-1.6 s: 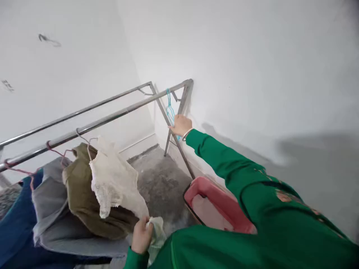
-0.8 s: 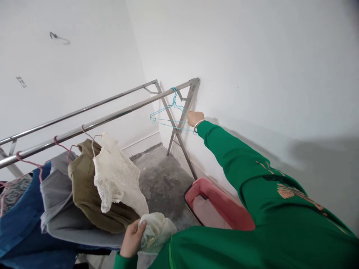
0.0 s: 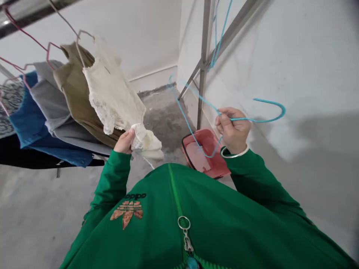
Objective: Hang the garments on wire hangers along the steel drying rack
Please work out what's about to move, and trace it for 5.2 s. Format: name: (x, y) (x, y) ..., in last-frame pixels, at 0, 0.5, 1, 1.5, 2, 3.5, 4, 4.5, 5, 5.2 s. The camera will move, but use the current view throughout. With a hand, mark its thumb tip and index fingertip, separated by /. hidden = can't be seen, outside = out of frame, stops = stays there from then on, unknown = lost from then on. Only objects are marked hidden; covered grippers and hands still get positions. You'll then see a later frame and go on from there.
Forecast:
cream top: (146, 142) (157, 140) (169, 149) (153, 145) (159, 146) (168, 140) stops
turquoise wire hanger: (216, 120) (185, 143) (175, 133) (167, 128) (151, 131) (172, 118) (167, 124) (166, 127) (176, 121) (172, 121)
left hand: (135, 129)/(140, 129) (158, 130)/(159, 133) (162, 135)/(159, 137) (149, 131)/(147, 134) (137, 138)/(136, 139) (130, 138)/(129, 138) (141, 134)/(141, 133) (140, 131)/(139, 120) (134, 143)/(135, 141) (142, 143)/(140, 132)
right hand: (224, 117)/(221, 111) (188, 143)/(183, 144) (176, 133)/(175, 131) (168, 151)/(162, 146) (187, 138)/(184, 137) (198, 125)/(193, 126) (196, 132)/(193, 132) (196, 134)/(193, 135) (205, 132)/(200, 131) (201, 131)/(197, 132)

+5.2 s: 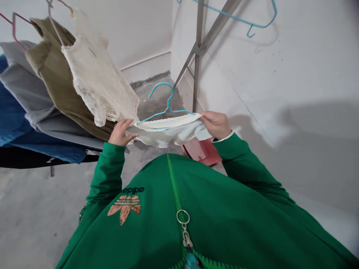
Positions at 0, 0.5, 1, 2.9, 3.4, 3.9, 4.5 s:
cream top: (167, 132) (166, 130) (167, 135) (133, 76) stops
turquoise wire hanger: (168, 109) (161, 107) (166, 114) hidden hidden hidden (98, 3)
white top with blue trim: (194, 150) (194, 150) (194, 150) (194, 150) (197, 146) (197, 144) (187, 149)
left hand: (138, 134)/(135, 123) (136, 118)/(132, 121) (138, 121)/(139, 123) (180, 155)/(179, 157) (167, 174)/(167, 176) (168, 166)/(169, 168) (175, 138)/(181, 133)
right hand: (199, 118)/(194, 119) (200, 124)/(202, 121) (195, 132)/(194, 135) unknown

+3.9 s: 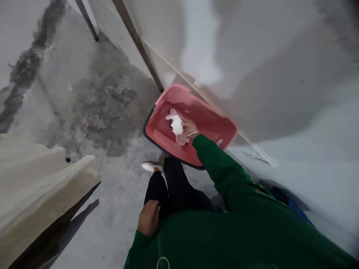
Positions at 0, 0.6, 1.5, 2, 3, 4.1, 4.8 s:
white top with blue trim: (177, 126) outside hidden outside outside outside outside

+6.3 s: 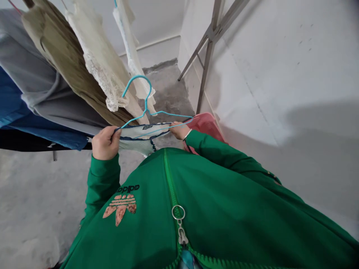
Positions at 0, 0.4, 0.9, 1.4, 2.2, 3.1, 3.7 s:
turquoise wire hanger: (147, 114) (145, 116) (142, 107) (148, 113) (150, 107) (167, 113) outside
white top with blue trim: (143, 136) (149, 131) (152, 128) (158, 126) (162, 125) (181, 137) (217, 82)
left hand: (120, 130)/(121, 130) (119, 129)/(117, 128) (118, 123)/(117, 121) (134, 128)/(129, 120) (131, 118)/(132, 122) (141, 125)/(143, 123) (149, 132)/(151, 131)
right hand: (173, 132)/(171, 132) (183, 126)/(181, 126) (187, 130)/(180, 122) (180, 114)/(178, 115) (189, 112)/(188, 107) unknown

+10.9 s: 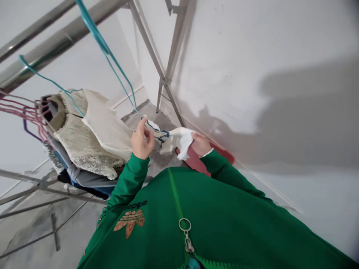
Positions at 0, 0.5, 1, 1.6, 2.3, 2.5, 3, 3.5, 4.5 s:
cream top: (109, 129) (109, 129) (109, 129) (109, 129) (113, 136) (129, 148) (121, 146) (121, 155) (128, 149)
turquoise wire hanger: (63, 90) (63, 90) (63, 90) (63, 90) (63, 90) (68, 107) (67, 118) (55, 118) (81, 127)
turquoise wire hanger: (115, 67) (101, 81) stops
white top with blue trim: (171, 139) (259, 148) (209, 155) hidden hidden hidden hidden hidden hidden
left hand: (151, 130)/(146, 119) (156, 154)/(159, 152) (159, 164)/(162, 162) (93, 141)/(75, 128) (114, 128)/(85, 115) (120, 136)/(109, 126) (135, 158)/(141, 149) (119, 161)/(116, 154) (130, 166)/(135, 158)
right hand: (190, 134)/(186, 136) (280, 116)/(270, 130) (212, 138)/(211, 142) (161, 153)/(161, 152) (128, 149)/(128, 147) (134, 148)/(133, 148) (136, 157)/(129, 146) (128, 158)/(118, 155) (96, 122)/(102, 136)

